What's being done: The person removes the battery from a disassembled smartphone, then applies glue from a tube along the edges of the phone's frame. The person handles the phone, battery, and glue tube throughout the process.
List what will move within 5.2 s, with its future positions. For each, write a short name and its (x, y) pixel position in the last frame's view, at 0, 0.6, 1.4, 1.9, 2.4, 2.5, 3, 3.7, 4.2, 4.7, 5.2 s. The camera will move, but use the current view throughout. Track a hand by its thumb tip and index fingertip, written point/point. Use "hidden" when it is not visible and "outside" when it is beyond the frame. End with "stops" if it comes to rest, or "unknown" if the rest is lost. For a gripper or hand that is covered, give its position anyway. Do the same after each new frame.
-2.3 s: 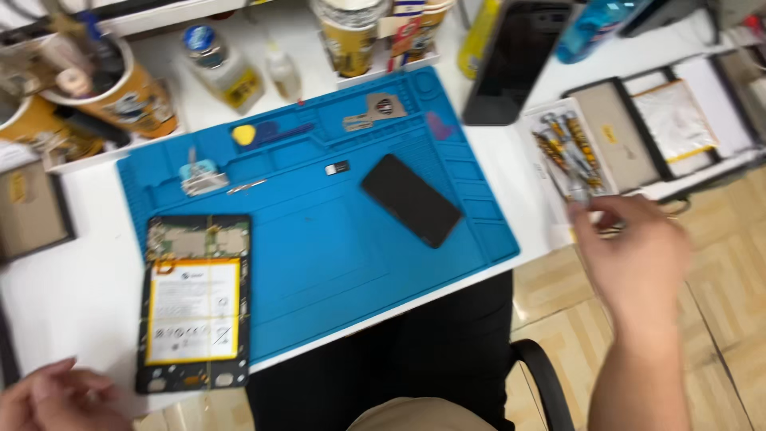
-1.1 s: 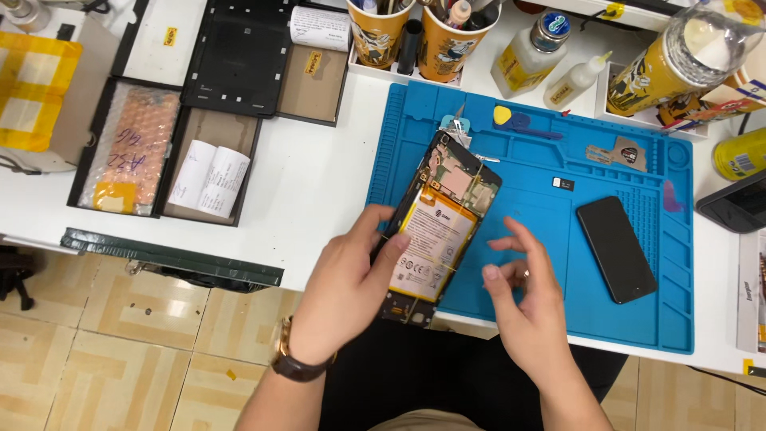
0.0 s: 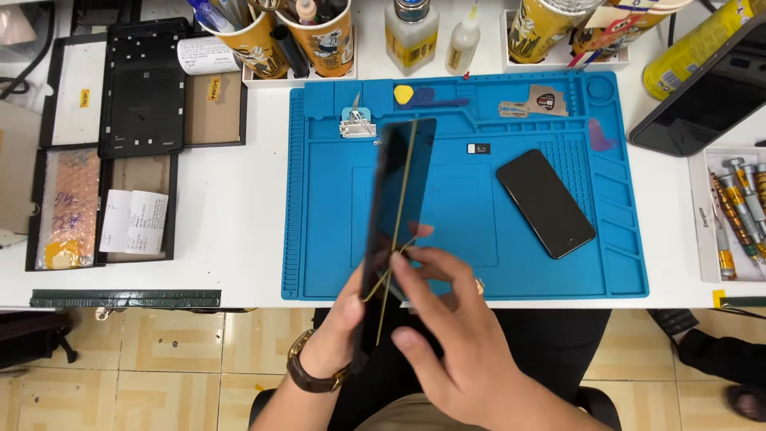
black tablet with open back: (395, 239) (357, 284) (373, 292) (377, 295) (392, 284) (380, 264) (468, 256) (466, 291) (363, 231) (379, 258) (403, 253)
white battery with yellow edges: hidden hidden hidden hidden hidden hidden (437, 282) (445, 312) (374, 246) (372, 277) (397, 260)
yellow rubber band: (399, 221) (334, 272) (348, 281) (352, 296) (371, 283) (365, 270) (474, 259) (499, 294) (491, 316) (474, 259) (456, 240)
yellow rubber band: (383, 278) (352, 321) (360, 336) (367, 348) (386, 322) (379, 305) (421, 322) (433, 339) (379, 259) (380, 283) (419, 268)
left hand: (360, 305)/(423, 240) (290, 289)/(413, 363) (304, 293)/(435, 304) (305, 303)/(431, 325) (298, 325)/(456, 273) (297, 323)/(336, 275) (440, 376)/(374, 248) (423, 349)/(396, 250) (336, 260)/(314, 242) (348, 265)/(366, 253) (361, 264)/(373, 242)
right hand: (402, 332)/(398, 265) (452, 277)/(431, 188) (427, 287)/(419, 216) (448, 310)/(438, 231) (524, 294)/(506, 206) (520, 280)/(509, 206) (503, 280)/(461, 228) (524, 249)/(527, 272) (480, 300)/(495, 316) (419, 335)/(420, 288) (434, 287)/(434, 290)

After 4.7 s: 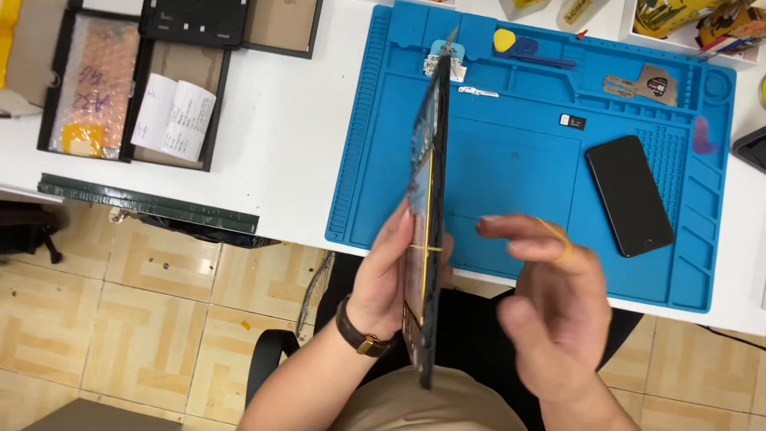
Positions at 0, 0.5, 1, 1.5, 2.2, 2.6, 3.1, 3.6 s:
black tablet with open back: (429, 221) (452, 222) (407, 181) (301, 157) (395, 205) (418, 192) (380, 184) (401, 201)
white battery with yellow edges: (418, 239) (444, 228) (415, 206) (310, 176) (397, 236) (412, 214) (381, 203) (403, 219)
yellow rubber band: (558, 239) (534, 217) (524, 276) (471, 311) (687, 298) (713, 284) outside outside
yellow rubber band: (425, 248) (487, 239) (468, 272) (471, 311) (687, 298) (713, 284) outside outside
left hand: (411, 220)/(431, 211) (424, 222)/(434, 202) (389, 212)/(367, 189) (270, 193)/(257, 167) (389, 223)/(357, 182) (409, 205)/(374, 180) (371, 194)/(346, 176) (394, 216)/(370, 186)
right hand: (515, 308)/(517, 258) (533, 260)/(525, 263) (539, 297)/(523, 299) (466, 334)/(459, 335) (703, 305)/(690, 307) (724, 293)/(699, 305) outside outside

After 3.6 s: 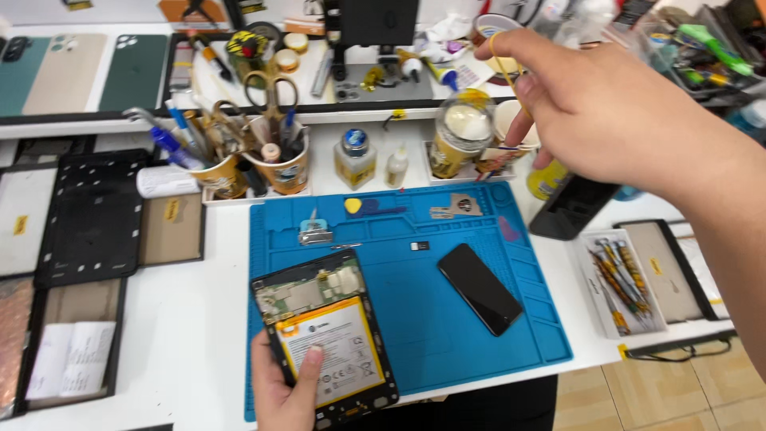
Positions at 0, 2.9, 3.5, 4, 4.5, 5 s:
black tablet with open back: (323, 335) (290, 345) (307, 341) (317, 345) (386, 363) (428, 403)
white battery with yellow edges: (328, 352) (302, 364) (317, 356) (329, 360) (383, 393) outside
left hand: (318, 353)/(292, 330) (286, 360)/(251, 357) (305, 356)/(272, 342) (313, 369)/(282, 348) (372, 393)/(349, 354) outside/(395, 391)
right hand: (533, 98)/(486, 64) (550, 124)/(558, 128) (529, 146)/(526, 142) unknown

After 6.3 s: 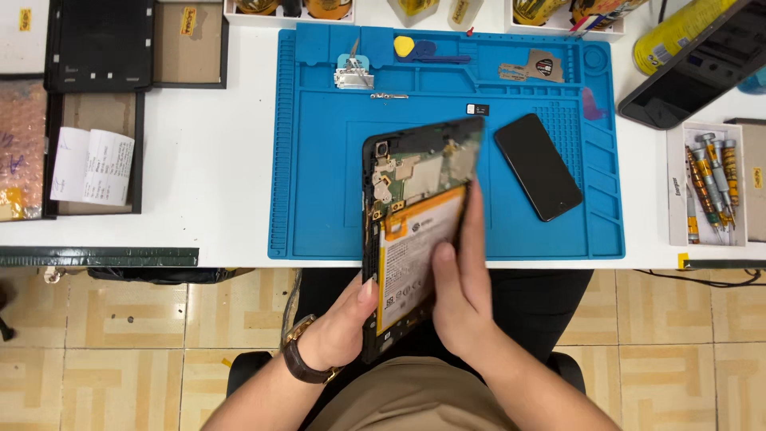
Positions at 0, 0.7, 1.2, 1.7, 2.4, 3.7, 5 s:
black tablet with open back: (416, 233) (340, 168) (313, 211) (176, 210) (369, 250) (419, 255) (418, 222)
white battery with yellow edges: (416, 257) (444, 206) (454, 210) (294, 175) (278, 188) stops
left hand: (381, 290)/(427, 235) (331, 199)/(356, 137) (221, 243)/(356, 183) (65, 286)/(231, 167) (284, 287)/(386, 242) (336, 303)/(409, 326) (405, 348)/(381, 219)
right hand: (448, 255)/(479, 193) (464, 180)/(428, 135) (444, 200)/(443, 159) (303, 170)/(304, 122) (368, 230)/(365, 227) (410, 236)/(415, 235) (475, 268)/(467, 238)

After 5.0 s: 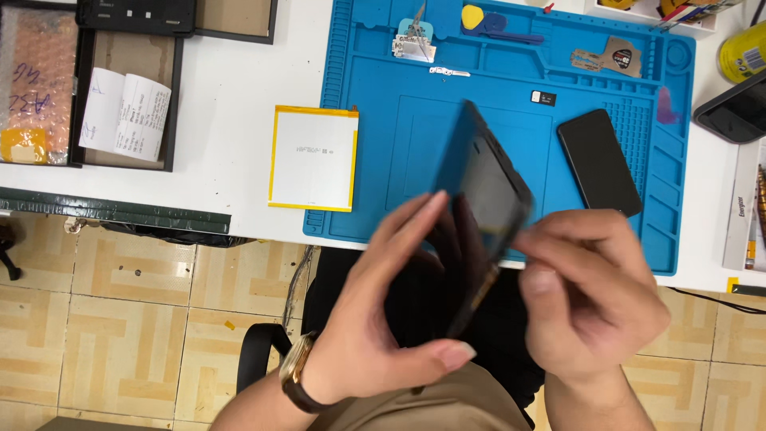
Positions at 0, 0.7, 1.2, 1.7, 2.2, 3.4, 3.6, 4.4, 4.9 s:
black tablet with open back: (479, 215) (528, 211) (521, 210) (532, 241) (532, 234) (528, 215) (522, 225) (521, 217) (516, 211)
left hand: (459, 351)/(437, 208) (541, 259)/(434, 171) (534, 250)/(427, 182) (536, 254)/(449, 226) (524, 246)/(518, 226) (534, 248)/(552, 215) (549, 269)/(548, 232) (454, 237)/(451, 205) (409, 220)/(409, 205)
right hand: (538, 273)/(526, 239) (629, 266)/(639, 269) (623, 260)/(623, 250) (635, 293)/(627, 284) (682, 279)/(681, 269) (674, 229)/(665, 228) (674, 234)/(666, 233) (674, 224)/(665, 222) (666, 221)/(663, 212)

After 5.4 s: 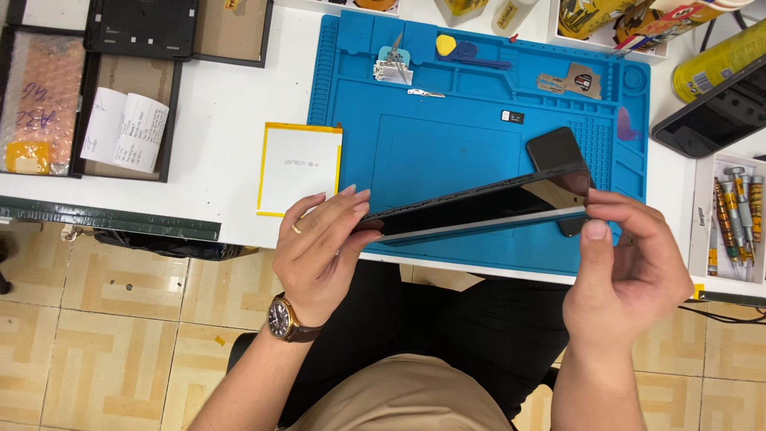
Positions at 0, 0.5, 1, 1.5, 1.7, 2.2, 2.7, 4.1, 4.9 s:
black tablet with open back: (476, 206) (495, 220) (461, 187) (445, 175) (435, 190) (439, 201) (433, 234) (408, 234) (387, 236)
left hand: (377, 229)/(367, 215) (387, 243)/(381, 229) (377, 224)/(359, 179) (390, 223)/(378, 132) (374, 262)/(407, 175) (376, 285)/(396, 164) (398, 358)/(402, 232) (391, 257)/(349, 233) (347, 260)/(308, 253)
right hand: (595, 223)/(594, 216) (605, 221)/(603, 218) (596, 211)/(588, 206) (557, 236)/(497, 213) (539, 259)/(467, 238) (553, 247)/(498, 232) (551, 260)/(500, 256) (478, 279)/(484, 256) (472, 285)/(479, 255)

